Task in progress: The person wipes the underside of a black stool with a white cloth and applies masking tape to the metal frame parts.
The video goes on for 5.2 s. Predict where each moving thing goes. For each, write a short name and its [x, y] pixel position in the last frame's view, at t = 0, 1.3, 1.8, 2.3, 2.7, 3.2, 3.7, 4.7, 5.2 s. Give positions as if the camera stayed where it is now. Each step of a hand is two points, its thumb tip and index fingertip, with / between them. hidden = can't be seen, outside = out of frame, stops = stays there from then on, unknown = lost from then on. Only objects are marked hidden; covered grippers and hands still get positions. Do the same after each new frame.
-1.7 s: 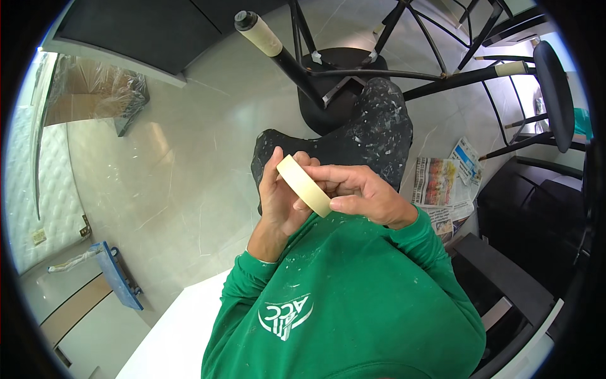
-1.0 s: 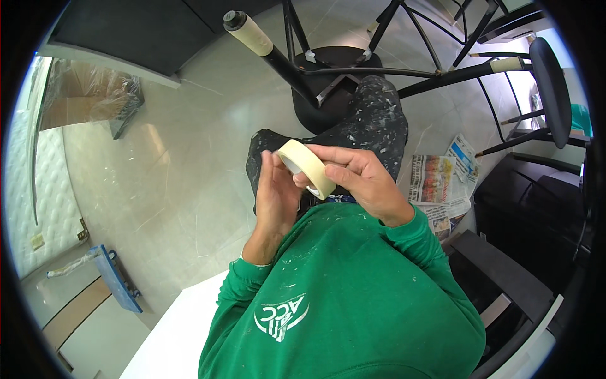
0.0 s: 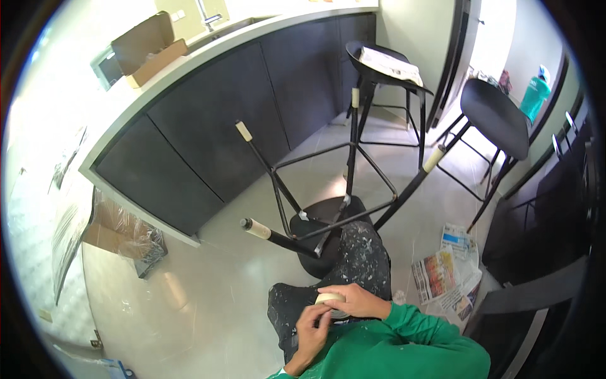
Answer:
roll of cream masking tape: [330, 301] [322, 316] [319, 317] [320, 316] [323, 316] [331, 311] [350, 292] [349, 291] [364, 275]
left hand: [329, 315]/[321, 303] [305, 297]/[302, 313] stops
right hand: [330, 305]/[320, 287] [326, 313]/[323, 330] [326, 316]/[323, 330] [324, 318]/[325, 328] [326, 322]/[323, 328] [336, 309]/[331, 323] [361, 296]/[354, 296] [347, 306]/[350, 298] [367, 294]/[362, 283]

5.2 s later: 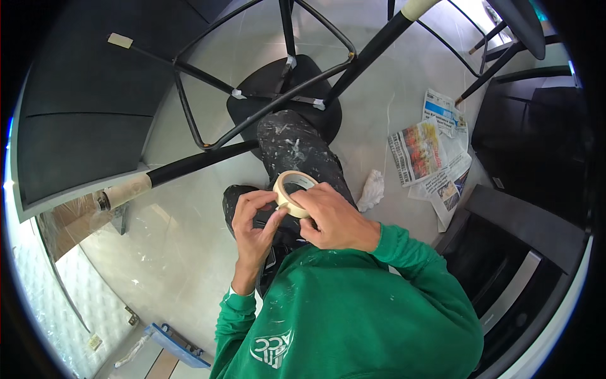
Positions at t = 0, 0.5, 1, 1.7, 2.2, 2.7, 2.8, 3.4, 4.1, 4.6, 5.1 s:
roll of cream masking tape: [296, 193] [295, 184] [285, 160] [336, 133] [328, 122] [329, 120] [329, 121] [324, 119] stops
left hand: [283, 209]/[275, 196] [284, 199]/[272, 187] [257, 159]/[258, 160] [276, 127]/[273, 132] [280, 112]/[278, 116] [285, 110]/[281, 112] [283, 109]/[281, 112] [280, 109]/[279, 114] stops
right hand: [306, 221]/[295, 208] [308, 209]/[291, 182] [292, 183]/[274, 153] [337, 138]/[324, 127] [328, 126]/[319, 117] [328, 123]/[320, 115] [327, 124]/[320, 116] [322, 121]/[316, 114] stops

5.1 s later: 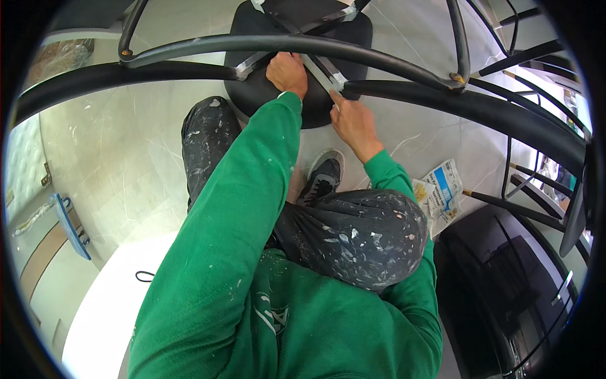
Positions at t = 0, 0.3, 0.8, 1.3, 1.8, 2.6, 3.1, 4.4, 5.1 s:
left hand: [295, 52]/[290, 58] [296, 51]/[290, 57] [296, 51]/[290, 58] [296, 51]/[288, 57] [299, 52]/[291, 57] [301, 69]/[296, 61] [311, 85]/[314, 63] [321, 89]/[307, 57] [326, 115]/[331, 87]

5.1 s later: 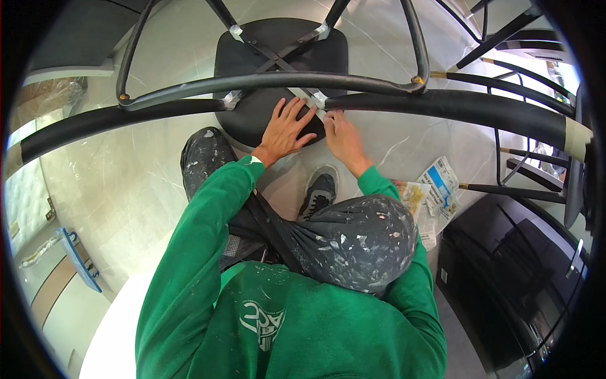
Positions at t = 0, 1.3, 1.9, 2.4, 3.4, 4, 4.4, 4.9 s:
roll of cream masking tape: [328, 121] [330, 128] [347, 167] [343, 161] [340, 155] [305, 143] [307, 144] [275, 174]
black bar stool with taped metal legs: [278, 62] [278, 62] [278, 62] [278, 62] [311, 65] [318, 67] stops
left hand: [314, 135]/[315, 107] [313, 138]/[325, 111] [302, 106]/[286, 78] [280, 110]/[270, 97] [275, 119]/[271, 111] [329, 164]/[313, 141] [323, 156]/[312, 150] [274, 162]/[264, 147]
right hand: [325, 121]/[329, 112] [321, 128]/[325, 129] [344, 170]/[346, 170] [343, 168]/[346, 166] [346, 141]/[345, 137] [309, 131]/[309, 130] [311, 121]/[311, 121] [326, 89]/[327, 88]

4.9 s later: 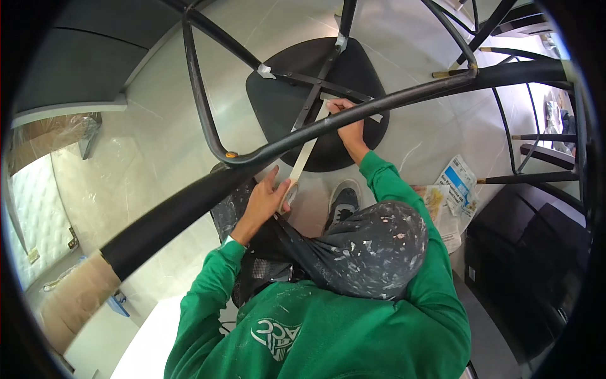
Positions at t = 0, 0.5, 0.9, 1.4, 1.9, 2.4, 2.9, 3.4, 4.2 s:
roll of cream masking tape: [287, 195] [281, 194] [280, 186] [275, 182] stops
left hand: [284, 183]/[273, 171] [293, 172]/[293, 178] [292, 162]/[289, 170] [286, 158]/[286, 166] stops
right hand: [323, 106]/[324, 105] [317, 106]/[324, 105] [316, 101]/[326, 107] [318, 100]/[326, 105] [313, 100]/[319, 100] [314, 114]/[318, 107] [317, 102]/[321, 99] stops

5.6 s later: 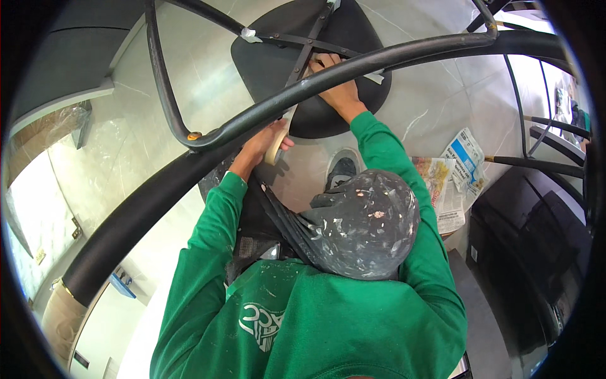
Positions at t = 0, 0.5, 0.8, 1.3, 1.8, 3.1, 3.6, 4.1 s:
left hand: [282, 120]/[288, 129] [285, 118]/[286, 130] [284, 118]/[286, 129] [285, 116]/[285, 128] [286, 120]/[290, 129] [277, 121]/[273, 120] stops
right hand: [313, 76]/[312, 64] [311, 80]/[309, 67] [308, 81]/[307, 77] [294, 125]/[297, 134] [287, 122]/[289, 125] [286, 133]/[283, 132] [284, 128]/[288, 131] [283, 127]/[288, 131]

